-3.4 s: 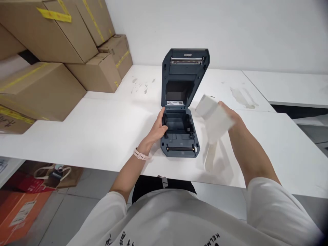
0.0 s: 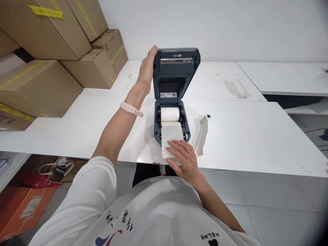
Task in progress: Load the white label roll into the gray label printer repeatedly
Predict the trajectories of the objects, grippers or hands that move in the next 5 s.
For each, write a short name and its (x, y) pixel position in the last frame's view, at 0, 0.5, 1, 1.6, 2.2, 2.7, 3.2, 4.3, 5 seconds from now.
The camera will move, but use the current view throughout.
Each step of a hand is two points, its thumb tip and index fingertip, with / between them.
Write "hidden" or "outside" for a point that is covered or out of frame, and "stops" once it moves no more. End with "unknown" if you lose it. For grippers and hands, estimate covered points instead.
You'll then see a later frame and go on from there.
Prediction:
gray label printer: (172, 111) (175, 120) (172, 122) (172, 122) (173, 118) (172, 118) (173, 118) (171, 99) (170, 104)
wide white label roll: (170, 114) hidden hidden hidden hidden hidden hidden (168, 113) (200, 92)
right hand: (167, 157)/(165, 149) (196, 146)/(202, 133) (180, 123)/(179, 120) (179, 126)/(179, 118) (175, 121)/(180, 108) (175, 121)/(187, 103) (196, 124)/(191, 114) (166, 121)/(160, 108) (198, 99)/(199, 86)

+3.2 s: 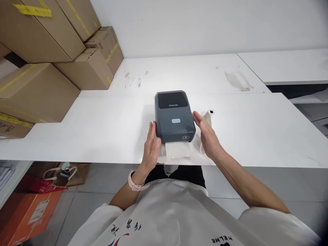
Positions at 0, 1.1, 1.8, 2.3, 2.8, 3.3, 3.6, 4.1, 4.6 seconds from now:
gray label printer: (174, 116) (171, 96) (170, 101) stops
wide white label roll: hidden (168, 111) (200, 87) (195, 91) stops
small narrow white label roll: (211, 113) (211, 113) (211, 113) (211, 113) (192, 99) (168, 113) (165, 113) (167, 114) (168, 113)
left hand: (158, 138)/(155, 121) (159, 117)/(161, 108) (159, 118)/(159, 105) (159, 118)/(158, 105) (159, 118)/(160, 105) (159, 118)/(160, 107) (160, 118)/(160, 106) (160, 117)/(160, 105) (163, 116)/(160, 105)
right hand: (200, 121)/(193, 111) (168, 120)/(160, 106) (199, 94)/(199, 80) (211, 106)/(207, 94) (191, 107)/(184, 100) (169, 114)/(164, 109) (171, 138)/(165, 132) (171, 141)/(166, 133) (171, 146)/(168, 132)

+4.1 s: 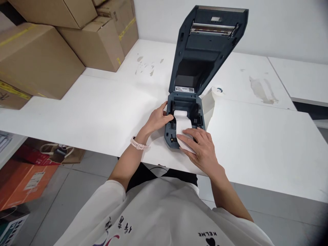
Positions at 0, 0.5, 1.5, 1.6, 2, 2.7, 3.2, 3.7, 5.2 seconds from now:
gray label printer: (186, 100) (187, 100) (190, 104) (190, 103) (194, 114) (186, 118) (186, 118) (187, 119) (186, 100)
small narrow white label roll: (180, 115) (183, 114) (186, 117) (186, 116) hidden hidden hidden hidden (198, 115)
left hand: (172, 117)/(173, 102) (176, 115)/(173, 102) (196, 175)/(200, 153) (195, 175)/(199, 155) (170, 147)/(169, 133) (176, 139)/(164, 126) (190, 150)/(188, 162) (181, 155)/(179, 171) (174, 115)/(170, 93)
right hand: (181, 146)/(176, 136) (180, 153)/(178, 136) (266, 38)/(256, 29) (267, 10)/(244, 8) (229, 107)/(216, 110) (202, 133)/(197, 126) (203, 133)/(192, 128) (194, 150)/(199, 125) (200, 124)/(187, 116)

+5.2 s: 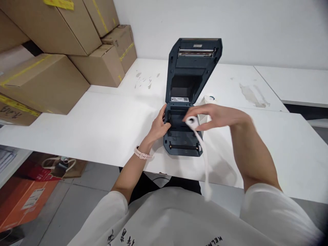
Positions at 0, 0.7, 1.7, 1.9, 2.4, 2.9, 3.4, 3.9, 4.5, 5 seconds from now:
gray label printer: (182, 109) (183, 110) (182, 104) (182, 104) (182, 108) (182, 109) (182, 108) (182, 109) (185, 110) (186, 125)
wide white label roll: (210, 100) (210, 100) (179, 117) (179, 121) (180, 120) (181, 120) (180, 120) (181, 121) (182, 122) hidden
small narrow white label roll: (192, 122) (225, 121) stops
left hand: (172, 123)/(166, 104) (171, 124)/(168, 104) (172, 124)/(167, 104) (173, 124)/(167, 103) (171, 124)/(168, 104) (170, 124)/(168, 104) (171, 124)/(169, 105) (170, 125)/(170, 114) (176, 162)/(182, 155) (167, 136)/(156, 118)
right hand: (195, 131)/(183, 124) (230, 113)/(227, 102) (180, 126)/(178, 115) (178, 128)/(176, 118) (177, 165)/(171, 142) (168, 163)/(169, 140) (171, 162)/(170, 142) (171, 164)/(169, 141) (237, 38)/(216, 35) (202, 137)/(206, 121)

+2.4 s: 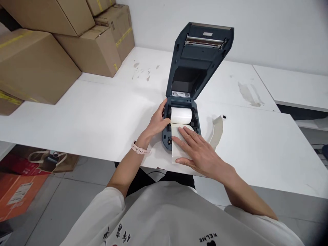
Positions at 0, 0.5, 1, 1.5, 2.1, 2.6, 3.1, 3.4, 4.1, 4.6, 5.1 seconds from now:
gray label printer: (182, 103) (182, 104) (182, 103) (183, 104) (184, 103) (189, 123) (185, 122) (186, 120) (184, 122) (185, 121) (186, 124)
left hand: (170, 119)/(168, 98) (170, 119)/(168, 98) (170, 119)/(169, 99) (170, 120)/(170, 109) (175, 158)/(182, 151) (167, 132)/(156, 112) (174, 133)/(170, 119) (176, 134)/(169, 119) (182, 152)/(175, 166) (160, 143)/(162, 142) (170, 144)/(162, 125)
right hand: (176, 161)/(171, 138) (167, 159)/(168, 136) (170, 158)/(170, 137) (169, 160)/(169, 137) (248, 28)/(225, 23) (204, 134)/(209, 117) unknown

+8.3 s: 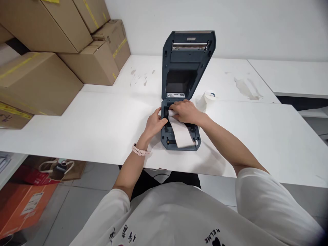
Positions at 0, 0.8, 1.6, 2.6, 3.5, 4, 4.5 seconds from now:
gray label printer: (179, 102) (178, 105) (178, 105) (178, 105) (182, 113) (185, 120) (182, 121)
small narrow white label roll: (174, 113) (174, 117) (175, 118) hidden (177, 120) hidden hidden
right hand: (176, 114)/(171, 111) (180, 142)/(174, 135) (184, 144)/(176, 137) unknown

